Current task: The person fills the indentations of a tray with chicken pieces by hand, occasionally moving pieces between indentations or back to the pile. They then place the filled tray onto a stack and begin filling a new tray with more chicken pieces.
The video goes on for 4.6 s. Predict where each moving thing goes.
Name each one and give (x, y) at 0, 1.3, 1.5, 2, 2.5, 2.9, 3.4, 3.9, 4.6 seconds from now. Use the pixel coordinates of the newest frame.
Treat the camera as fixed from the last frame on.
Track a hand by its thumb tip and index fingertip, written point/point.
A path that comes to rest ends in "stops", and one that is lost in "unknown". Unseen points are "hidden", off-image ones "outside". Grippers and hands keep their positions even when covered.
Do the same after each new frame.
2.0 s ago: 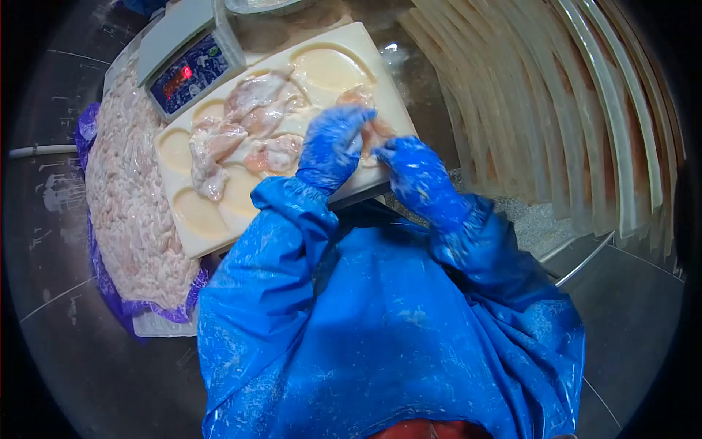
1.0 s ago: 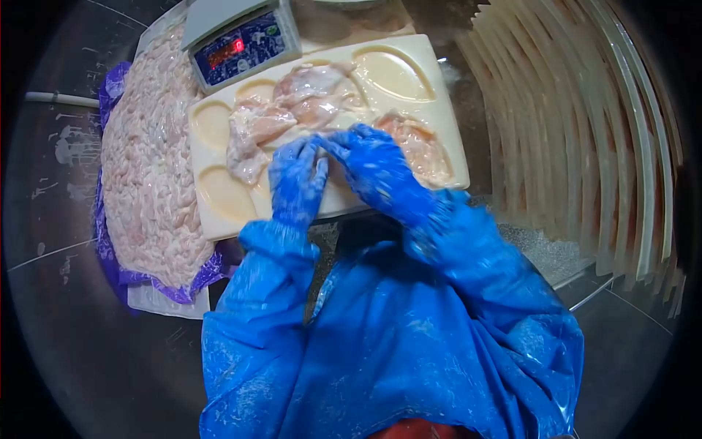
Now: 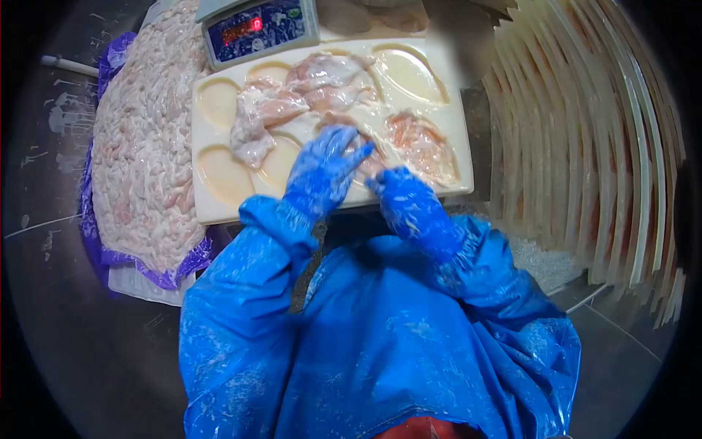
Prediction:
raw chicken piece: (329, 71) (417, 79) (400, 67) (392, 63) (413, 73) stops
raw chicken piece: (331, 98) (331, 98) (331, 98) (333, 96) (335, 95) (337, 83) (330, 92) (336, 88) (332, 64)
left hand: (352, 171)/(364, 144) (404, 70)/(416, 61) (417, 111)/(423, 85) (363, 97)/(361, 67) (314, 96)/(323, 86) (321, 92)/(322, 64) (313, 49)/(314, 31) (314, 59)/(315, 34) (330, 83)/(337, 67)
right hand: (388, 202)/(373, 184) (442, 120)/(432, 101) (432, 104)/(432, 100) (410, 65)/(399, 50) (363, 79)/(352, 69) (366, 94)/(357, 84) (376, 86)/(383, 83) (366, 106)/(358, 102) (354, 77)/(348, 73)

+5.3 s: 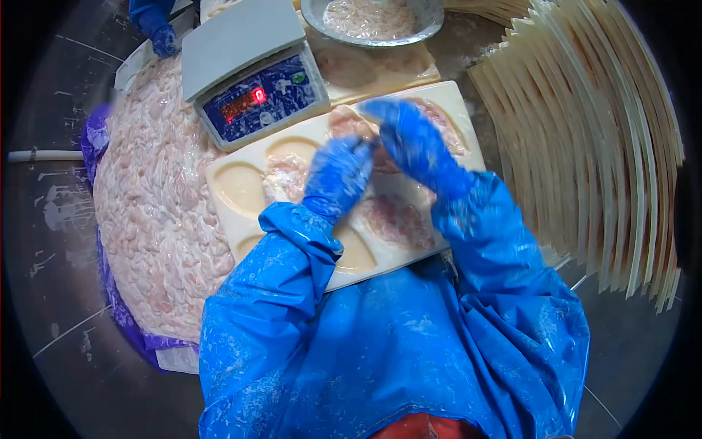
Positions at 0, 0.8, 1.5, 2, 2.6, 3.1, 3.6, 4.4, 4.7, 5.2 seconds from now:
raw chicken piece: (285, 173) (285, 173) (285, 173) (285, 173) (285, 173) (285, 173) (285, 173) (309, 174) (303, 169) (296, 164)
raw chicken piece: (280, 216) (280, 216) (288, 238) (276, 241) (260, 203) (255, 194) (255, 194) (255, 194) (255, 194) (262, 200)
raw chicken piece: hidden hidden (303, 218) (317, 221) (302, 225) (330, 233) (335, 232) (343, 247) stops
left hand: (368, 164)/(370, 145) (349, 218)/(341, 180) (284, 229)/(273, 210) (227, 231)/(219, 216) (253, 212)/(260, 193) (326, 237)/(332, 223) (332, 252)/(336, 227) (328, 204)/(333, 195) (302, 183)/(305, 170) (242, 199)/(235, 181)
right hand: (384, 129)/(368, 108) (427, 195)/(412, 180) (310, 218)/(296, 206) (347, 236)/(319, 220) (320, 233)/(308, 220) (355, 258)/(332, 246) (357, 266)/(341, 255) (325, 184)/(303, 176) (325, 183)/(308, 175) (310, 209)/(288, 199)

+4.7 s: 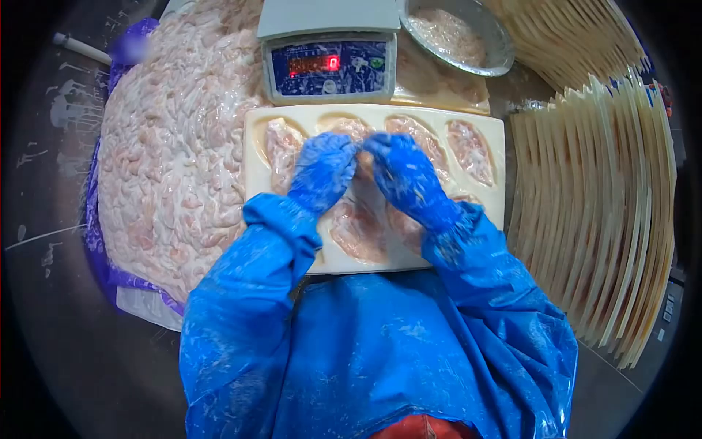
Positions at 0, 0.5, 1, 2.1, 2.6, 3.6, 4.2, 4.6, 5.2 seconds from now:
raw chicken piece: (282, 151) (294, 163) (293, 146) (286, 151) stops
small chicken scrap: hidden hidden hidden (420, 83) (381, 166) (373, 161) (365, 163) hidden hidden
left hand: (349, 161)/(355, 150) (278, 155)/(279, 134) (287, 167)/(286, 135) (379, 200)/(375, 149) (374, 206)/(377, 168) (366, 168)/(360, 169) (340, 155)/(329, 128) (406, 191)/(400, 130) (376, 165)/(359, 108)
right hand: (374, 167)/(360, 154) (350, 187)/(333, 170) (306, 193)/(296, 185) (422, 90)/(423, 84) (378, 177)/(372, 175) (406, 132)/(397, 131) (374, 157)/(363, 140) (417, 156)/(412, 146) (408, 178)/(401, 166)

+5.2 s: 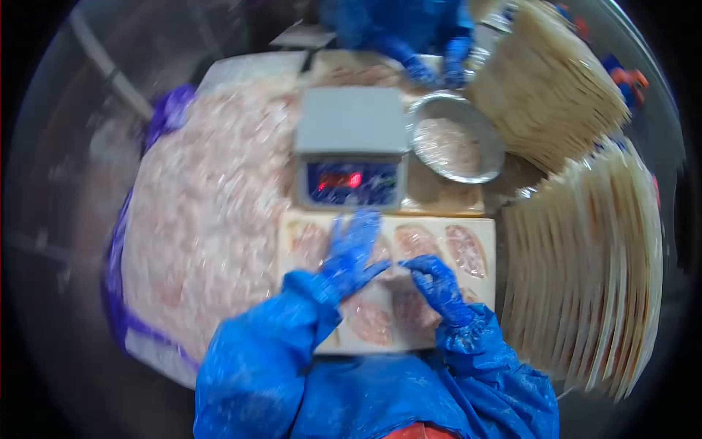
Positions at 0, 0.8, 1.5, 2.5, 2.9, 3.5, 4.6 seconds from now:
white plastic tray with eight indentations: (387, 283) (387, 283) (387, 283) (387, 283) (381, 268) (401, 276) (650, 252)
raw chicken piece: hidden (281, 297) (315, 310) (318, 318) (303, 304) (303, 304) hidden
left hand: (387, 263)/(376, 219) (289, 301)/(289, 282) (313, 328)/(312, 314) (318, 303)/(312, 271) (355, 335)/(343, 297) (287, 308)/(271, 287) (354, 263)/(354, 235)
right hand: (411, 273)/(406, 265) (400, 305)/(391, 296) (334, 325)/(322, 317) (353, 328)/(341, 316) (485, 223)/(472, 208) (530, 268)/(522, 258) unknown

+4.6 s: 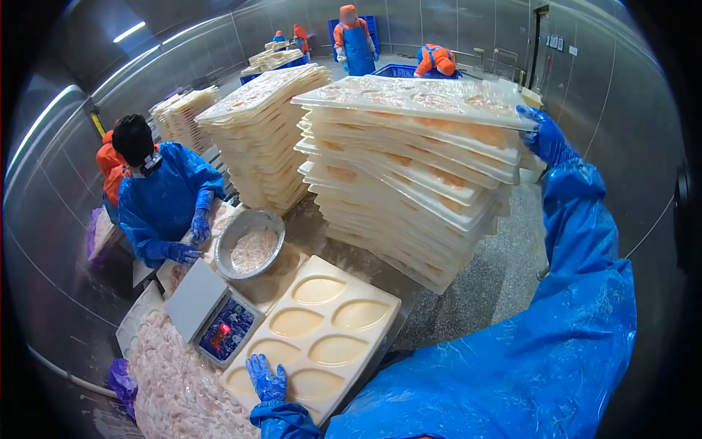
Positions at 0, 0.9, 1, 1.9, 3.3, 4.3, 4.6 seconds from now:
raw chicken piece: hidden hidden hidden hidden (323, 321) (353, 314) (359, 315)
long raw chicken piece: hidden hidden hidden (316, 327) (301, 307) stops
left hand: (281, 369)/(261, 356) (248, 399)/(243, 394) (247, 405)/(243, 400) (309, 324)/(307, 314) (332, 330)/(328, 328) (353, 324)/(347, 314) (325, 311)/(312, 304)
right hand: (526, 110)/(513, 109) (398, 272)/(385, 264) (387, 277)/(374, 274) (427, 295)/(414, 293) (341, 307)/(333, 305) (359, 309)/(353, 306) (379, 298)/(370, 293)

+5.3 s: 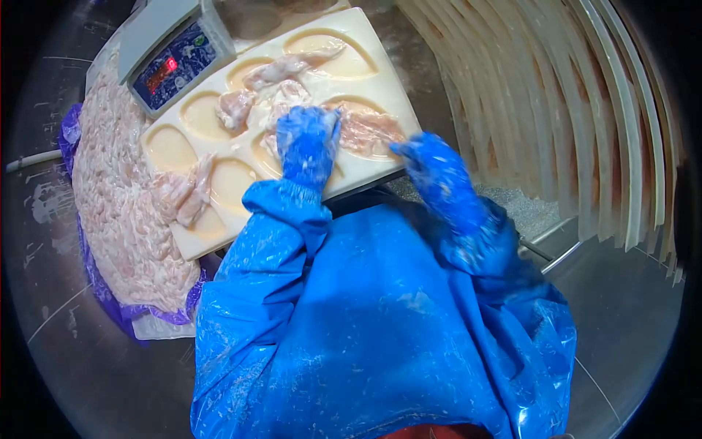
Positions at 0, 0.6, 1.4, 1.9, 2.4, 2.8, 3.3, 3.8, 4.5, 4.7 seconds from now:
raw chicken piece: (367, 132) (355, 122) stops
raw chicken piece: (279, 108) (279, 108) (265, 151) (267, 151) (277, 141) stops
long raw chicken piece: (291, 67) (291, 67) (291, 67) (291, 67) (275, 74) (290, 79) (323, 42) (333, 52) (312, 43) (312, 43)
left hand: (337, 124)/(333, 117) (316, 158)/(318, 135) (267, 169)/(265, 143) (280, 194)/(277, 153) (269, 97)/(266, 70) (281, 81)/(283, 63) (300, 33)/(301, 22) (330, 76)/(330, 55) (322, 98)/(311, 58) (240, 120)/(229, 95)
right hand: (406, 164)/(398, 147) (390, 165)/(369, 146) (307, 175)/(282, 152) (316, 188)/(303, 175) (283, 66)/(278, 55) (306, 88)/(291, 72) (366, 46)/(366, 19) (356, 51)/(340, 32) (373, 81)/(359, 66) (273, 93)/(256, 73)

